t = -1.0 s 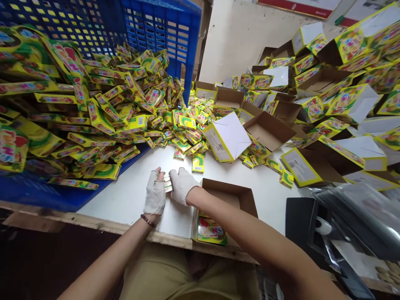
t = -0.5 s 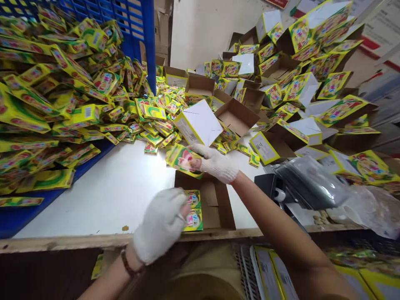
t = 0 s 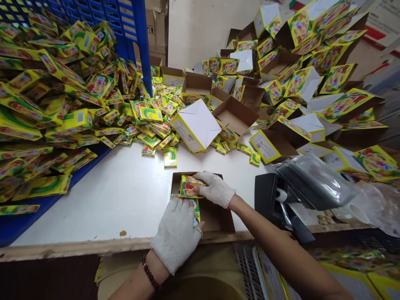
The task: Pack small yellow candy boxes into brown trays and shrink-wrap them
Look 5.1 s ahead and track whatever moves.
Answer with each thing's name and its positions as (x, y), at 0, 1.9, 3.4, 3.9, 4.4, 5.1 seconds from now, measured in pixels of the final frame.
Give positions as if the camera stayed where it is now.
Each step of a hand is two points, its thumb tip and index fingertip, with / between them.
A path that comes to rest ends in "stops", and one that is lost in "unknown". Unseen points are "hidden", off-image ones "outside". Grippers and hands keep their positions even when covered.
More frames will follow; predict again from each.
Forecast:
brown cardboard tray: (202, 204) (197, 206) stops
stack of yellow candy boxes: (192, 187) (183, 185) stops
stack of yellow candy boxes: hidden hidden hidden (148, 186) (127, 204) (127, 200)
left hand: (199, 219)/(194, 205) (163, 186)/(173, 179) (143, 183)/(143, 180) (133, 206)/(139, 192) (114, 208)/(121, 189) (114, 194)/(117, 193)
right hand: (194, 187)/(191, 180) (189, 188)/(192, 182) (194, 186)/(199, 174) (158, 184)/(152, 182) (129, 203)/(134, 197) (144, 200)/(125, 179)

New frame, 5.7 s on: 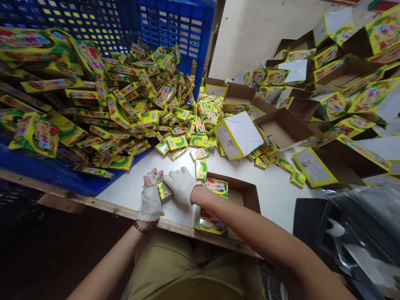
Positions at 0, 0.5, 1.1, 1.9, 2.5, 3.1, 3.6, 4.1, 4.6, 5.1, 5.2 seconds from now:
stack of yellow candy boxes: (164, 188) (247, 215) (244, 219) (240, 228) stops
yellow candy box: (201, 169) (201, 169) (201, 169) (201, 169) (201, 169) (201, 169) (201, 169) (201, 169) (203, 163) (202, 160) (202, 154)
left hand: (142, 173)/(155, 166) (225, 244)/(224, 233) (217, 229)/(224, 224) (216, 230)/(224, 226) (218, 229)/(222, 224) (223, 234)/(225, 226) (221, 234)/(222, 227) (202, 177)/(206, 170) (208, 166)/(201, 162) (206, 163)/(198, 160) (209, 158)/(202, 156)
right hand: (170, 189)/(165, 179) (256, 225)/(244, 208) (249, 227)/(236, 215) (241, 234)/(228, 219) (246, 233)/(237, 224) (244, 235)/(232, 223) (230, 231)/(226, 215) (238, 232)/(229, 220) (241, 236)/(228, 219) (240, 192)/(237, 193) (243, 184)/(238, 183)

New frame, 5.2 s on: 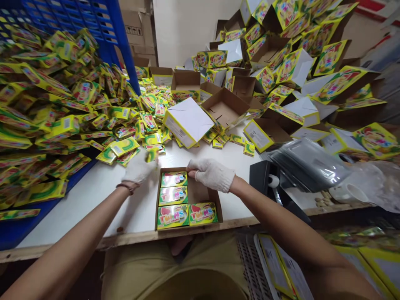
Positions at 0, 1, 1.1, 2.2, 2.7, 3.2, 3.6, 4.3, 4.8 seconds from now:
yellow candy box: (152, 155) (191, 189) (198, 195) (201, 192) hidden hidden hidden hidden hidden
yellow candy box: (124, 146) (124, 146) (124, 146) (176, 158) (197, 177) (196, 187) (196, 188) (198, 196) (198, 196)
left hand: (159, 157)/(154, 156) (189, 214)/(187, 207) (190, 214)/(188, 210) (172, 161)/(174, 154) (206, 202)/(199, 203) (210, 209)/(202, 201) (206, 208)/(202, 203) (173, 166)/(171, 169) (122, 159)/(114, 156)

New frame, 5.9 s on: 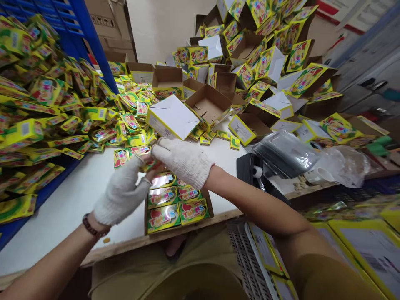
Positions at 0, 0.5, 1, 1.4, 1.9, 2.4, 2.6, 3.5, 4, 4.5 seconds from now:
yellow candy box: (150, 166) (173, 176) (185, 181) (185, 179) hidden hidden hidden hidden hidden hidden
yellow candy box: (121, 157) (123, 157) (130, 155) (167, 166) (185, 174) (181, 177) (180, 179) (181, 179) hidden hidden
yellow candy box: (140, 152) (140, 152) (140, 152) (140, 152) (140, 152) (140, 152) (140, 152) (134, 157) (185, 183) (185, 178)
left hand: (150, 170)/(149, 153) (138, 159)/(123, 157) (129, 163)/(134, 156) (160, 173)/(163, 165) (175, 185)/(172, 182) (176, 202)/(176, 191) (176, 200)/(174, 195) (139, 162)/(131, 153) (173, 190)/(177, 172) (140, 150)/(140, 144)

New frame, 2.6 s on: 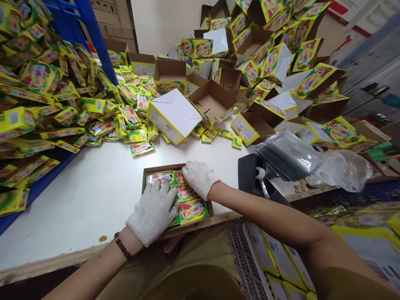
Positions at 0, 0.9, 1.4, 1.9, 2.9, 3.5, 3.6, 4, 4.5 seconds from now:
yellow candy box: (143, 148) (133, 153) (186, 183) (186, 177) (185, 176) hidden hidden hidden hidden
yellow candy box: (137, 136) (137, 136) (137, 136) (139, 135) (140, 142) (178, 172) (188, 171) (182, 175) (185, 178)
left hand: (176, 200)/(174, 194) (138, 159)/(130, 148) (173, 189)/(178, 171) (139, 146)/(139, 139) (134, 152)/(137, 143) (171, 172)/(174, 165) (173, 183)/(173, 176) (171, 194)/(169, 192) (170, 198)/(169, 195)
right hand: (188, 174)/(186, 172) (190, 185)/(184, 179) (191, 176)/(188, 176) (190, 194)/(188, 189) (181, 183)/(179, 181) (178, 167)/(176, 164) (188, 166)/(185, 165) (186, 171)/(185, 170) (187, 177)/(181, 174)

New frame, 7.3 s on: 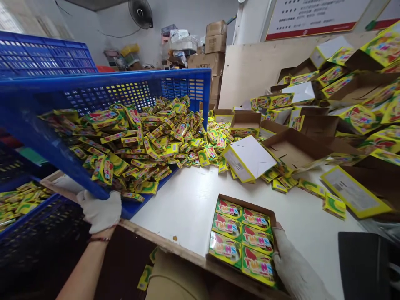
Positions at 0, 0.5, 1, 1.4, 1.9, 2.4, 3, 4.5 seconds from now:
blue plastic crate: (122, 137) (132, 134) stops
handful of yellow candy boxes: hidden (151, 152) (187, 161) (240, 202) (239, 204) (234, 231) (241, 237) (219, 253)
left hand: (124, 182)/(112, 175) (163, 168)/(156, 146) (187, 168)/(186, 163) (223, 215)/(232, 213) (224, 205)/(221, 198) (226, 221)/(226, 226) (211, 216)/(210, 206) (223, 243)/(232, 254)
right hand: (272, 247)/(271, 221) (276, 248)/(272, 221) (273, 228)/(269, 209) (247, 192)/(240, 190) (260, 205)/(254, 197) (248, 238)/(238, 231) (237, 232)/(230, 222) (240, 248)/(231, 230)

